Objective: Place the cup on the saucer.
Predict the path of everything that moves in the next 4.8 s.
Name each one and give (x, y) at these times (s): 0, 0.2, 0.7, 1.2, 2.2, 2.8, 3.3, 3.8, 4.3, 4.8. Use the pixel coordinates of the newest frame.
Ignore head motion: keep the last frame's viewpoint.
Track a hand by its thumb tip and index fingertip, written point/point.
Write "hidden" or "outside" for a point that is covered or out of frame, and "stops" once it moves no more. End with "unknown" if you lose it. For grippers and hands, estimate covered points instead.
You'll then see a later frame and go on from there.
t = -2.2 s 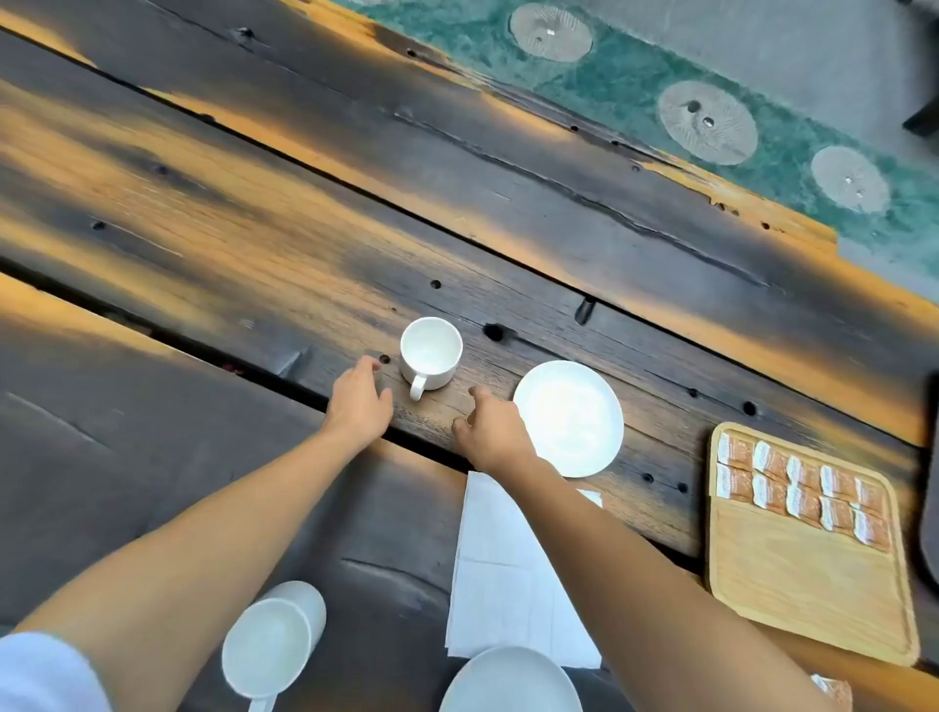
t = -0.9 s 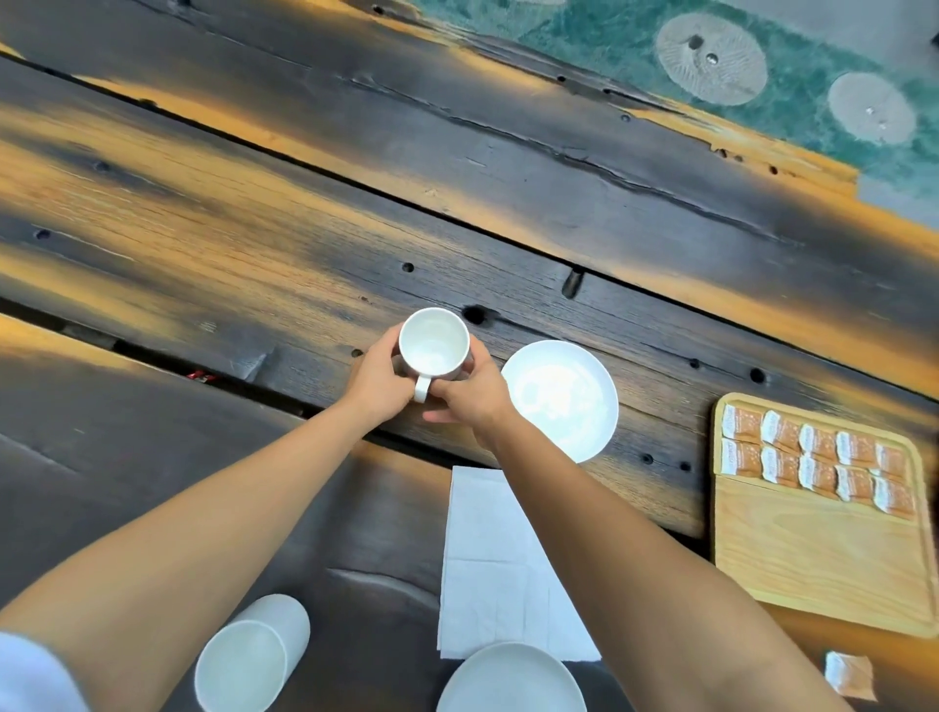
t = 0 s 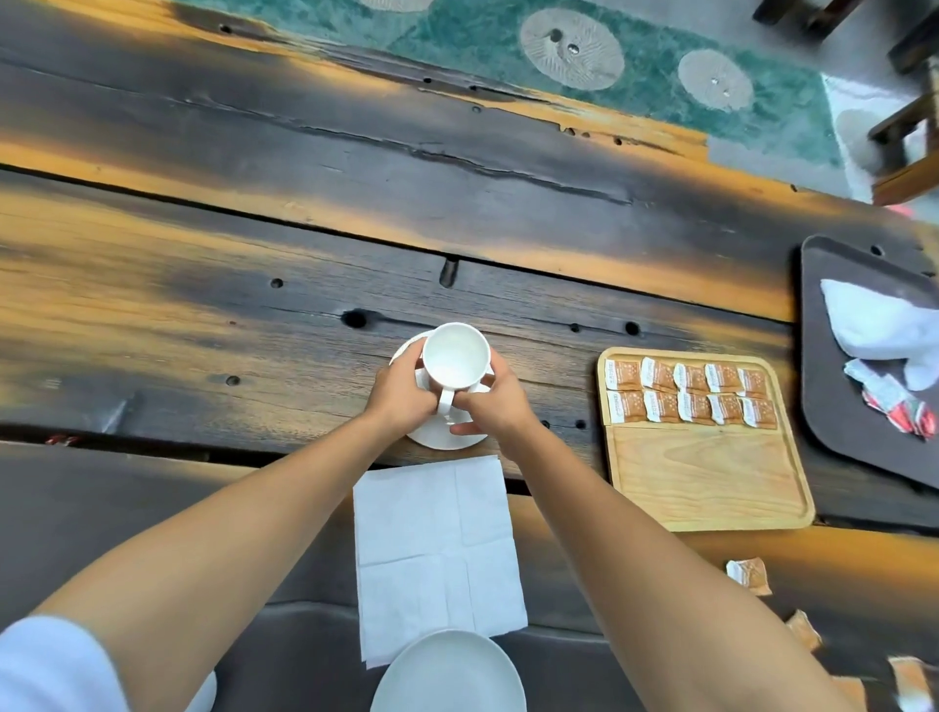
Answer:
white ceramic cup: (202, 694) (202, 694) (202, 694) (202, 694) (202, 694) (202, 694) (202, 694) (159, 711) outside outside
left hand: (443, 391)/(441, 340) (442, 393)/(442, 349) (440, 398)/(435, 351) (424, 419)/(412, 365) outside outside outside outside/(116, 665) outside/(153, 692) outside/(362, 663)
right hand: (448, 400)/(470, 346) (454, 406)/(475, 353) (453, 410)/(473, 359) (461, 420)/(491, 373) outside/(386, 711) outside outside/(220, 692) outside/(184, 650) outside/(174, 700) outside/(377, 690)

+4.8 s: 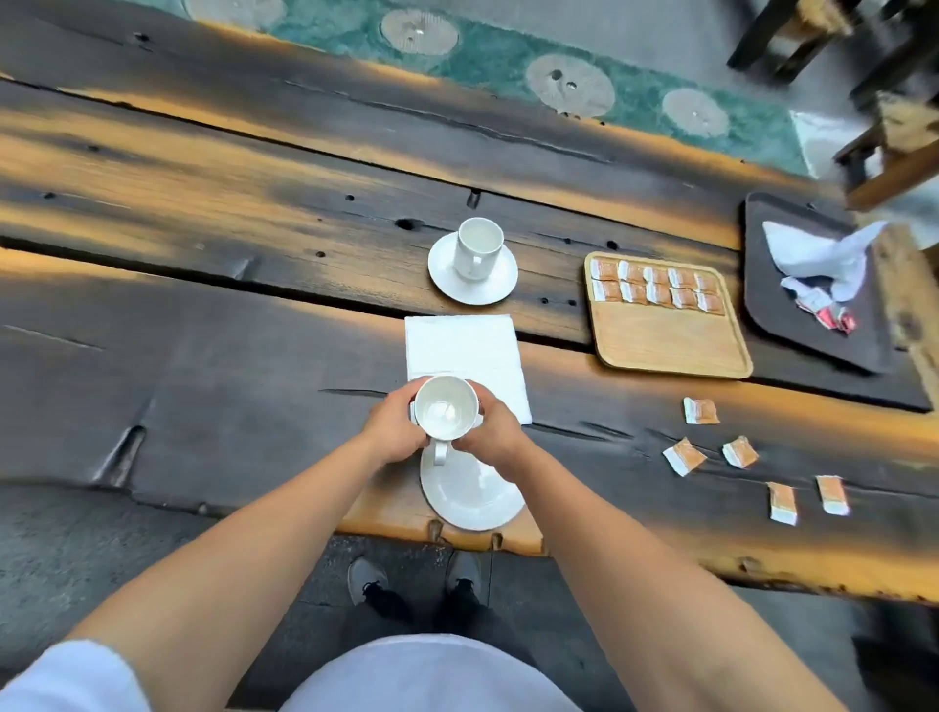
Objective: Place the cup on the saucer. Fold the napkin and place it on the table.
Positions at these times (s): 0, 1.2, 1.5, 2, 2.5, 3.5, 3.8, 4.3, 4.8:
white ceramic cup: (446, 410) (495, 461) stops
white paper napkin: (467, 360) (467, 360) (467, 360) (467, 360) (467, 360) (467, 360) (467, 360) (478, 380) (476, 375)
left hand: (432, 437)/(439, 383) (487, 481)/(486, 436) (485, 481)/(487, 437) (478, 481)/(485, 437) (480, 484)/(484, 439) (449, 386)/(452, 372) (444, 348)/(437, 331) (430, 328)/(427, 320) (434, 322)/(432, 323)
right hand: (447, 441)/(451, 388) (506, 491)/(505, 442) (506, 496)/(505, 446) (493, 498)/(500, 446) (495, 497)/(500, 447) (546, 393)/(543, 385) (539, 353)/(538, 347) (531, 337)/(530, 332) (534, 337)/(529, 334)

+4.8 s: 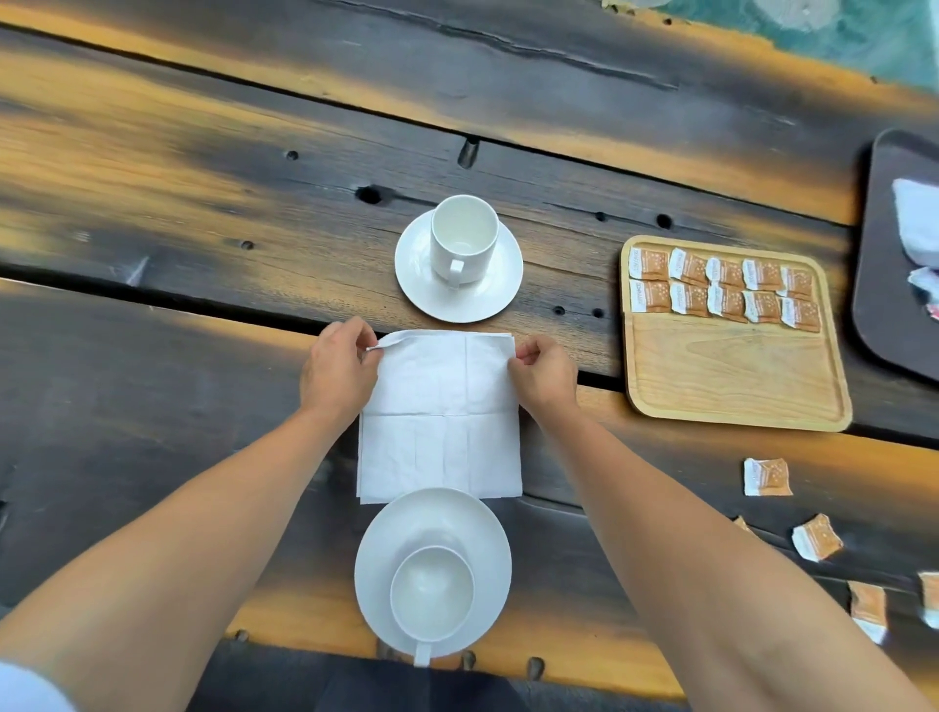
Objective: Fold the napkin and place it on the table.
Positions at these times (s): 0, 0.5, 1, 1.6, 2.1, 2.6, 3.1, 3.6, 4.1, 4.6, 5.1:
left hand: (376, 347)/(372, 349) (373, 326)/(374, 330) (424, 363)/(419, 365) (381, 343)/(373, 350) (371, 336)/(369, 341) (357, 342)/(365, 326) (346, 405)/(359, 403) (345, 434)/(354, 433) (340, 436)/(363, 438) (358, 437)/(358, 448) (415, 427)/(410, 391)
right hand: (521, 364)/(514, 358) (536, 353)/(529, 356) (460, 376)/(457, 337) (499, 374)/(495, 369) (528, 355)/(518, 361) (541, 361)/(528, 364) (516, 415)/(504, 413) (507, 448)/(500, 448) (507, 472)/(489, 453) (504, 476)/(492, 457) (479, 433)/(467, 406)

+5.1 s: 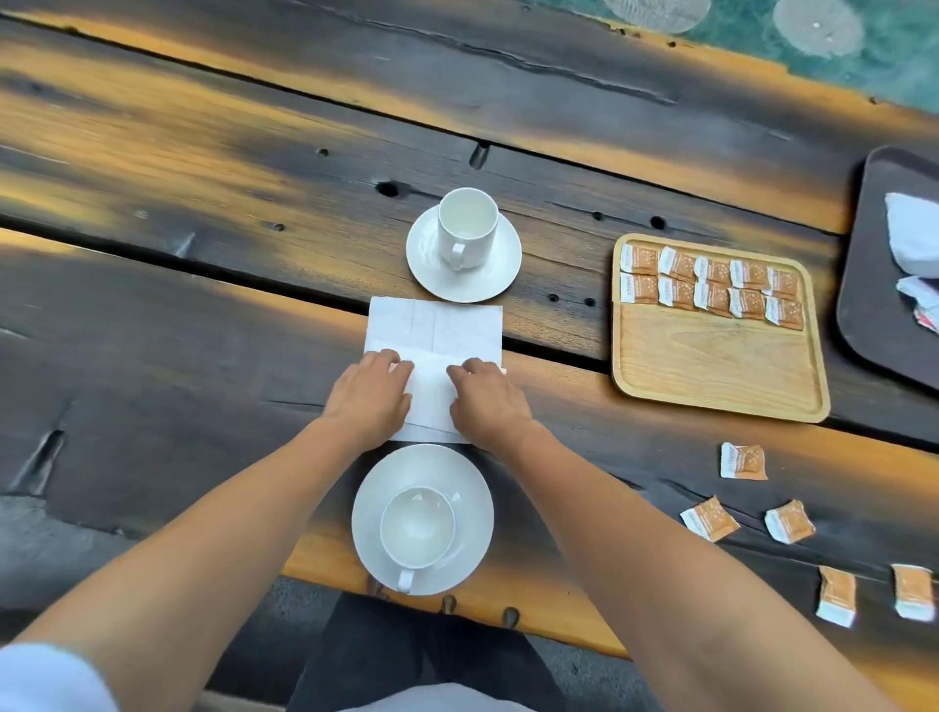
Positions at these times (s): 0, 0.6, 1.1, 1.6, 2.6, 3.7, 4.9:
white paper napkin: (430, 391) (426, 382) (432, 385) (428, 385) (390, 376) (380, 382) (400, 381)
left hand: (409, 389)/(407, 360) (405, 408)/(402, 352) (399, 400)/(417, 361) (390, 412)/(408, 381) (368, 421)/(379, 398) (346, 428)/(358, 399) (390, 353)/(381, 339)
right hand: (464, 396)/(456, 374) (447, 406)/(472, 354) (486, 367)/(482, 365) (489, 376)/(485, 377) (406, 341)/(406, 341) (387, 368)/(394, 359) (437, 360)/(434, 353)

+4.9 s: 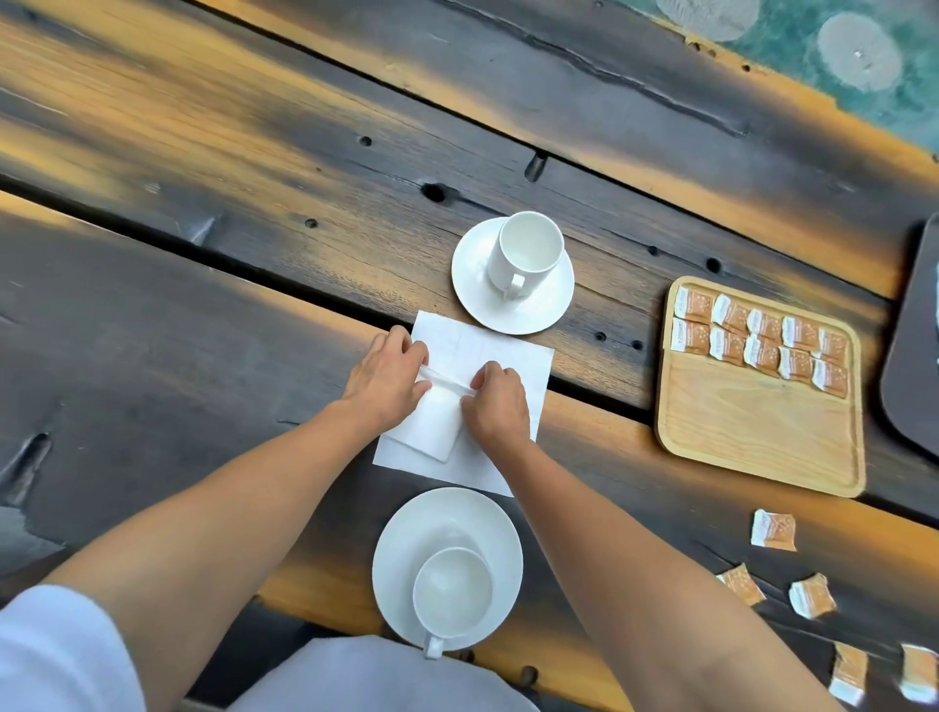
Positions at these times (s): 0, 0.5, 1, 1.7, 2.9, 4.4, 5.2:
white paper napkin: (436, 413) (440, 404) (376, 396) (284, 424) (476, 570) (559, 611) (561, 618)
left hand: (428, 379)/(419, 362) (422, 381)/(411, 380) (359, 372)/(365, 372) (252, 404)/(259, 407) (463, 577)/(463, 570) (540, 610)/(518, 596) (472, 484)/(466, 474)
right hand: (478, 395)/(475, 385) (481, 389)/(478, 381) (408, 401)/(421, 389) (318, 418)/(328, 405) (542, 593)/(555, 589) (619, 625)/(621, 633) (597, 499)/(602, 505)

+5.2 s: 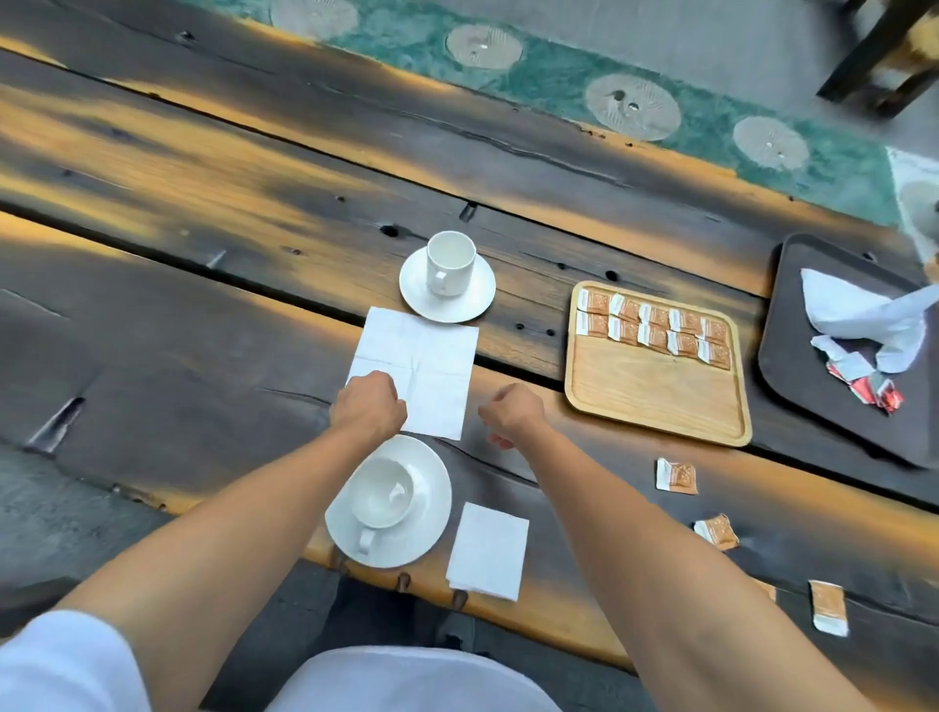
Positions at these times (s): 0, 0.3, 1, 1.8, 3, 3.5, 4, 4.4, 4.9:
white paper napkin: (414, 371) (414, 371) (407, 374) (417, 367) (425, 396) (425, 405) (428, 391) (428, 387) (409, 375)
left hand: (390, 402)/(388, 401) (357, 357)/(355, 360) (364, 322)/(362, 322) (364, 334)/(363, 336) (372, 356)/(380, 347) (393, 349)/(395, 353) (390, 338)/(384, 337) (386, 374)/(379, 359) (387, 375)/(383, 369)
right hand: (485, 411)/(488, 414) (457, 361)/(459, 366) (448, 351)/(454, 348) (476, 365)/(476, 354) (486, 391)/(487, 380) (488, 392)/(477, 388) (491, 390)/(489, 388) (485, 384)/(485, 378) (430, 351)/(446, 338)

